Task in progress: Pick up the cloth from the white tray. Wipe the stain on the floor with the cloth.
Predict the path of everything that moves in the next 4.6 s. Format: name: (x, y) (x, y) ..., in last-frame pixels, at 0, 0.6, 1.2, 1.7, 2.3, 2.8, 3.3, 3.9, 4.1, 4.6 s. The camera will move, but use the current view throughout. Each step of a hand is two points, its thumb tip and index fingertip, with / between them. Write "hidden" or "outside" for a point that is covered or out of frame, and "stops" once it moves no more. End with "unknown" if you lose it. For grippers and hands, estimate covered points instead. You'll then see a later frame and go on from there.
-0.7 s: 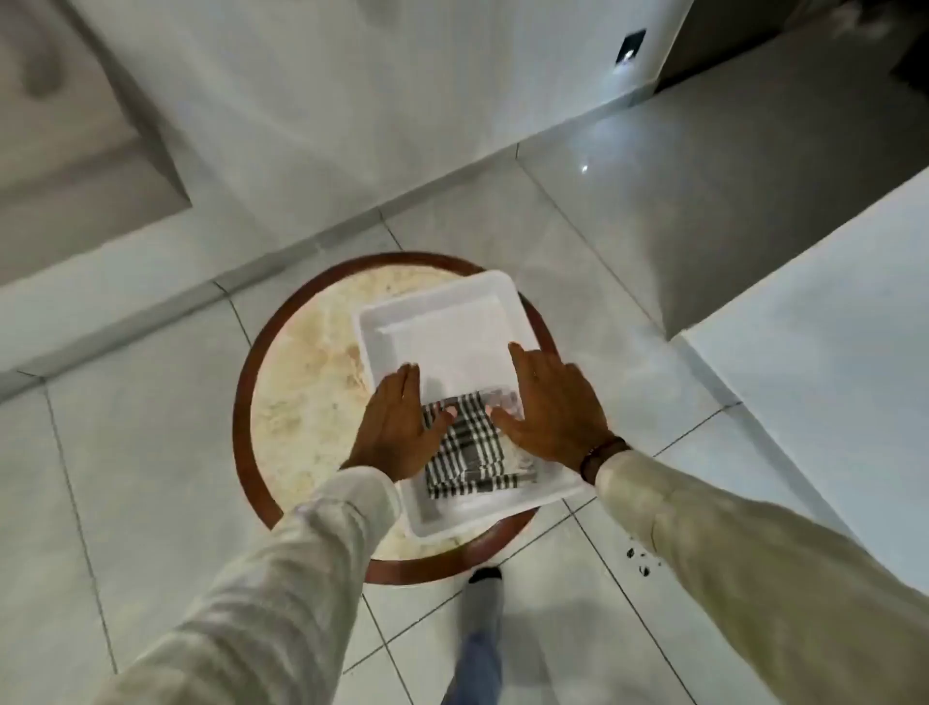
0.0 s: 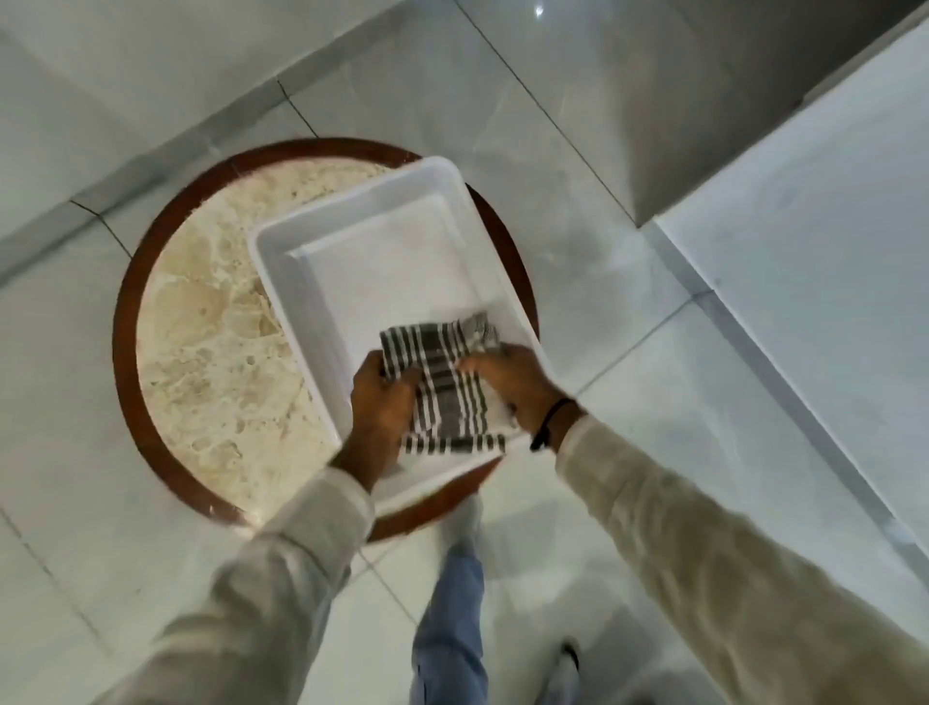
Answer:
black and white checkered cloth: (444, 385) (747, 521) (644, 517) (618, 470) (626, 469) (606, 463) (613, 464) (600, 446) (618, 451) (626, 435)
left hand: (413, 367)/(404, 351) (744, 497)/(773, 512) (587, 461)/(598, 438) (585, 427)/(594, 404) stops
right hand: (459, 368)/(460, 364) (767, 486)/(722, 482) (653, 511)/(649, 517) (610, 472)/(630, 461) (622, 473)/(640, 460) (598, 472)/(611, 454) (609, 473)/(618, 454) (594, 455)/(604, 435) (614, 458)/(626, 440) (616, 440)/(633, 425)

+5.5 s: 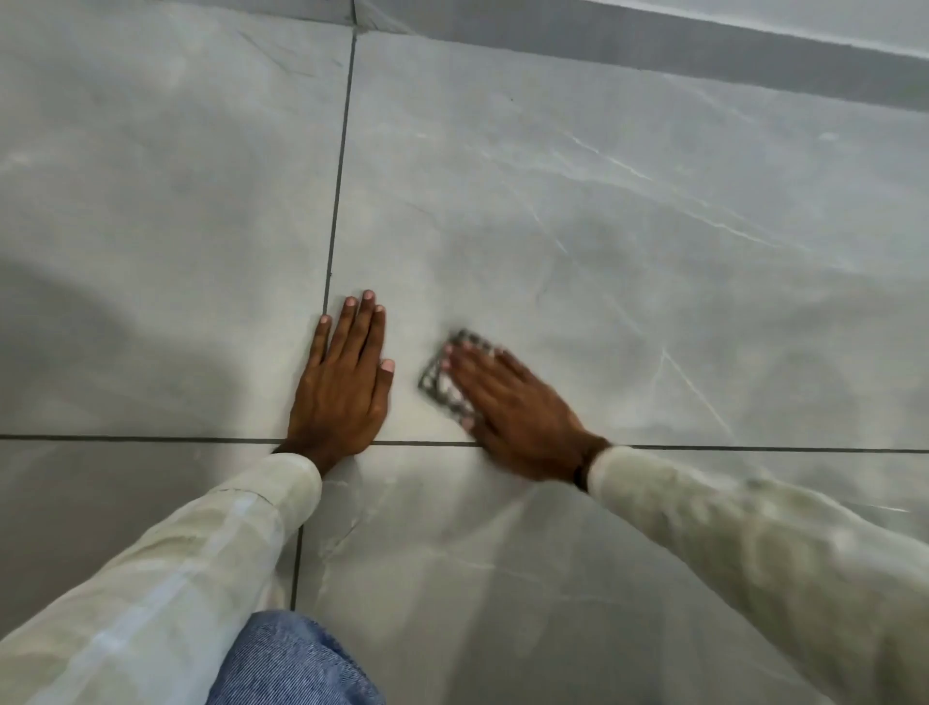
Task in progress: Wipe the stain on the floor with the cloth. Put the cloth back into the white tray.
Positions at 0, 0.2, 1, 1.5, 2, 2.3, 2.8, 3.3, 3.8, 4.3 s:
black and white checkered cloth: (464, 378) (464, 397) (515, 314) (463, 353) (464, 421) (512, 420) (554, 420) hidden hidden hidden
left hand: (384, 361)/(373, 305) (384, 360)/(373, 305) (383, 360)/(374, 306) (384, 361)/(374, 307) (393, 364)/(381, 323) (460, 364)/(440, 371) (494, 400)/(453, 362) unknown
right hand: (469, 408)/(452, 355) (472, 424)/(449, 374) (508, 327)/(514, 280) (454, 375)/(457, 321) (460, 408)/(475, 399) (579, 360)/(556, 383) (594, 401)/(598, 397) unknown

